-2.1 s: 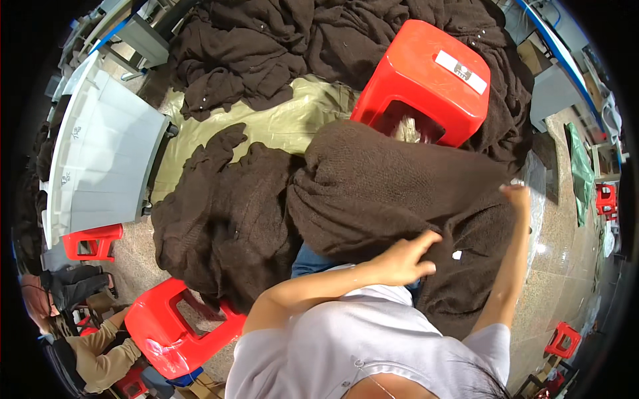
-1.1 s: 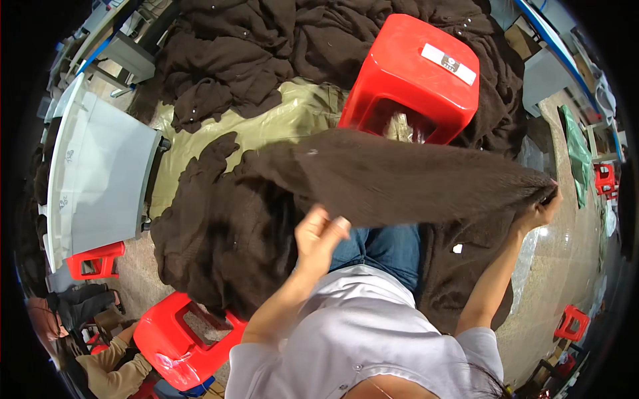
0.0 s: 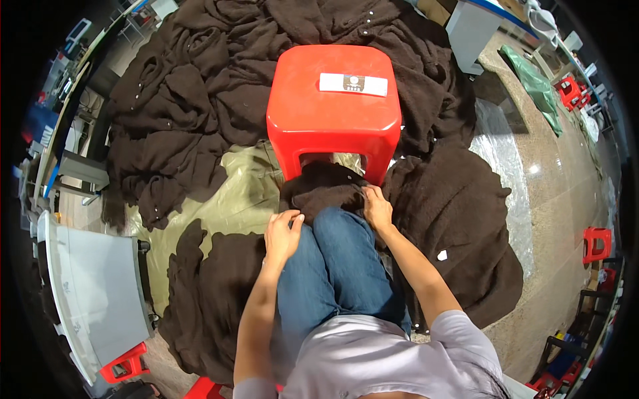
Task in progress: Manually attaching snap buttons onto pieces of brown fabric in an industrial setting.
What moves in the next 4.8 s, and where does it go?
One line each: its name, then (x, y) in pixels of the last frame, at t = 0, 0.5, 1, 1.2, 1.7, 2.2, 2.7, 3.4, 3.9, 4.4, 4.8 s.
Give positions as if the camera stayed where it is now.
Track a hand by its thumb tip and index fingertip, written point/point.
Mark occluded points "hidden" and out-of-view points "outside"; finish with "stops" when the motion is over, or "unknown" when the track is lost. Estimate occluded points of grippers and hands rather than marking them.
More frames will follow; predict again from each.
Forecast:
brown knit garment with buttons: (329, 190) (325, 195) (332, 215) (332, 192) (342, 239) (328, 245) stops
small dark thread snips: (365, 187) (352, 199) (363, 236) (386, 184) (406, 269) (367, 288) (345, 294) (339, 294) (340, 292) (341, 293) (345, 291)
left hand: (302, 217)/(297, 210) (311, 203)/(309, 173) (315, 202)/(329, 190) (259, 173)/(269, 160) (289, 297)/(287, 292) (290, 279)/(277, 268) (295, 277)/(283, 266) (292, 277)/(285, 266) (286, 273)/(284, 268) (278, 275)/(279, 274) (280, 282)/(279, 282)
right hand: (364, 197)/(363, 187) (349, 206)/(347, 198) (364, 230)/(353, 221) (406, 188)/(399, 179) (413, 271)/(408, 261) (363, 285)/(355, 280) (342, 293)/(335, 289) stops

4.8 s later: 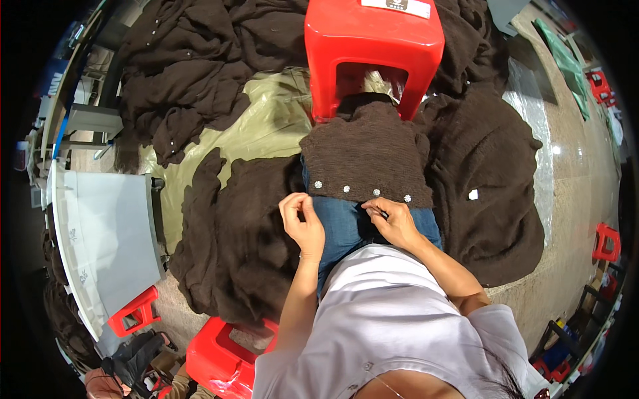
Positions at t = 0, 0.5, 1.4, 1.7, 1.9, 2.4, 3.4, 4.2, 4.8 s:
small dark thread snips: (378, 211) (377, 209) (354, 205) (353, 202) (354, 202) (353, 203) (353, 198) (415, 181) (378, 206)
left hand: (308, 197)/(308, 196) (351, 196)/(340, 194) (343, 203)/(341, 202) (345, 203)/(343, 203) (346, 202)/(343, 203) (345, 204)/(342, 205) (341, 205)/(339, 207) (373, 196)/(369, 193) (369, 205)/(370, 204)
right hand: (373, 212)/(367, 205) (372, 209)/(367, 204) (356, 202)/(359, 215) (356, 200)/(363, 213) (356, 199)/(361, 212) (355, 201)/(360, 215) (360, 196)/(364, 212) (425, 170)/(404, 186) (385, 206)/(383, 229)

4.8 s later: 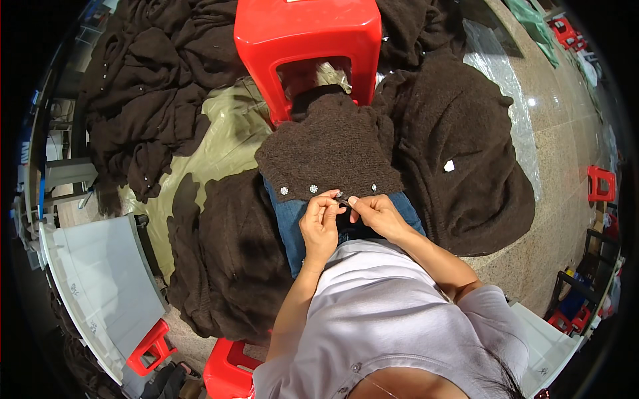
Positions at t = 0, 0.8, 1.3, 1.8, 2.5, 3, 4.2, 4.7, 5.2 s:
brown knit garment with buttons: (327, 150) (328, 148) (330, 147) (332, 149) (329, 149) (325, 151) (379, 133) (497, 126) (559, 121)
small dark thread snips: (344, 201) (400, 171) (382, 195) (370, 196) (368, 195) (402, 182) hidden hidden hidden
left hand: (334, 203)/(335, 202) (355, 196)/(353, 191) (359, 190)/(358, 189) (359, 195)/(361, 193) (360, 196)/(361, 195) (278, 201)/(282, 203) (283, 148)/(285, 133) (348, 41)/(355, 41) unknown
right hand: (351, 201)/(355, 223) (408, 161)/(391, 179) (388, 185)/(381, 211) (374, 190)/(375, 217) (373, 192)/(375, 219) (393, 178)/(382, 198) (567, 202)/(578, 172) unknown

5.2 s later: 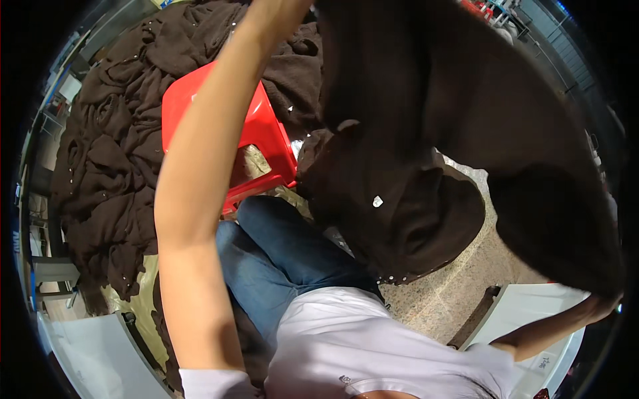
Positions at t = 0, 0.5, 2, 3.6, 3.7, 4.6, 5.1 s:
brown knit garment with buttons: (449, 110) (377, 184) stops
brown knit garment with buttons: (213, 327) (213, 327) (217, 328) (250, 234) (252, 235) (211, 192) (258, 233)
small dark thread snips: hidden (453, 237) (292, 241) (313, 220) (313, 220) (328, 227) (336, 232)
left hand: outside (296, 197)/(298, 179) (223, 268)/(218, 264) (247, 299)/(231, 289) (248, 291)/(227, 280) (147, 246)/(144, 231) (236, 295)/(238, 289)

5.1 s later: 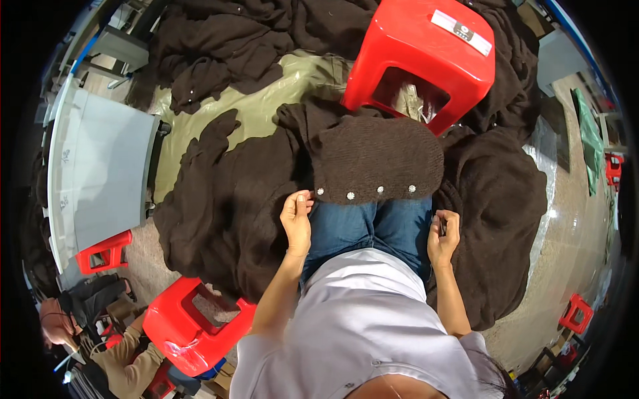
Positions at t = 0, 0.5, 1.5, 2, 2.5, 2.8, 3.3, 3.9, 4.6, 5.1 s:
brown knit garment with buttons: (371, 160) (370, 160) (371, 157) (372, 157) (377, 156) (379, 157) (379, 157) (379, 156) (383, 154) (384, 154)
small dark thread snips: (442, 225) (409, 220) (330, 206) (343, 230) (361, 212) (350, 203) (346, 201) (345, 200) (408, 202) (400, 191)
left hand: (302, 195)/(308, 191) (313, 198)/(312, 195) (317, 204)/(319, 201) (292, 201)/(291, 199) (348, 201)/(344, 198) (339, 199)/(339, 199) (336, 200)/(337, 201) (336, 201)/(337, 201) (363, 202)/(361, 196) (374, 201)/(365, 192)
right hand: (436, 220)/(438, 214) (372, 207)/(362, 204) (333, 198)/(334, 220) (343, 219)/(345, 243) (368, 205)/(360, 228) (356, 200)/(354, 226) (351, 198)/(351, 223) (349, 198)/(349, 222) (399, 202)/(392, 207) (387, 188)/(394, 211)

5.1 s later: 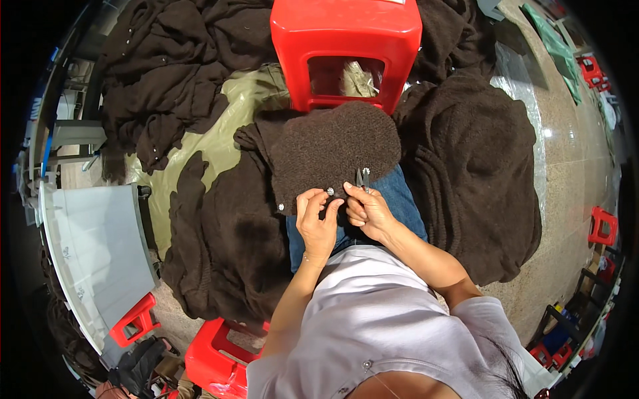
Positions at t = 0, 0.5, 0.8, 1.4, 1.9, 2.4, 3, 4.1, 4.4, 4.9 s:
small dark thread snips: (362, 181) (362, 181) (355, 199) (334, 197) (334, 198) (400, 182) (398, 172) (376, 158) (379, 169) (381, 166)
left hand: (341, 200)/(328, 194) (328, 198)/(326, 196) (323, 197)/(323, 194) (327, 203)/(325, 199) (328, 204)/(327, 201) (351, 184)/(346, 177) (346, 172)/(347, 172) (357, 171)/(355, 169) (359, 165)/(360, 167) (361, 177)/(357, 177)
right hand: (348, 182)/(363, 202) (348, 183)/(362, 204) (358, 185)/(351, 214) (338, 195)/(344, 220) (340, 196)/(347, 219) (388, 175)/(385, 182) (388, 165)/(389, 159) (367, 164)/(365, 158) (371, 170)/(369, 163) (371, 167)/(369, 161)

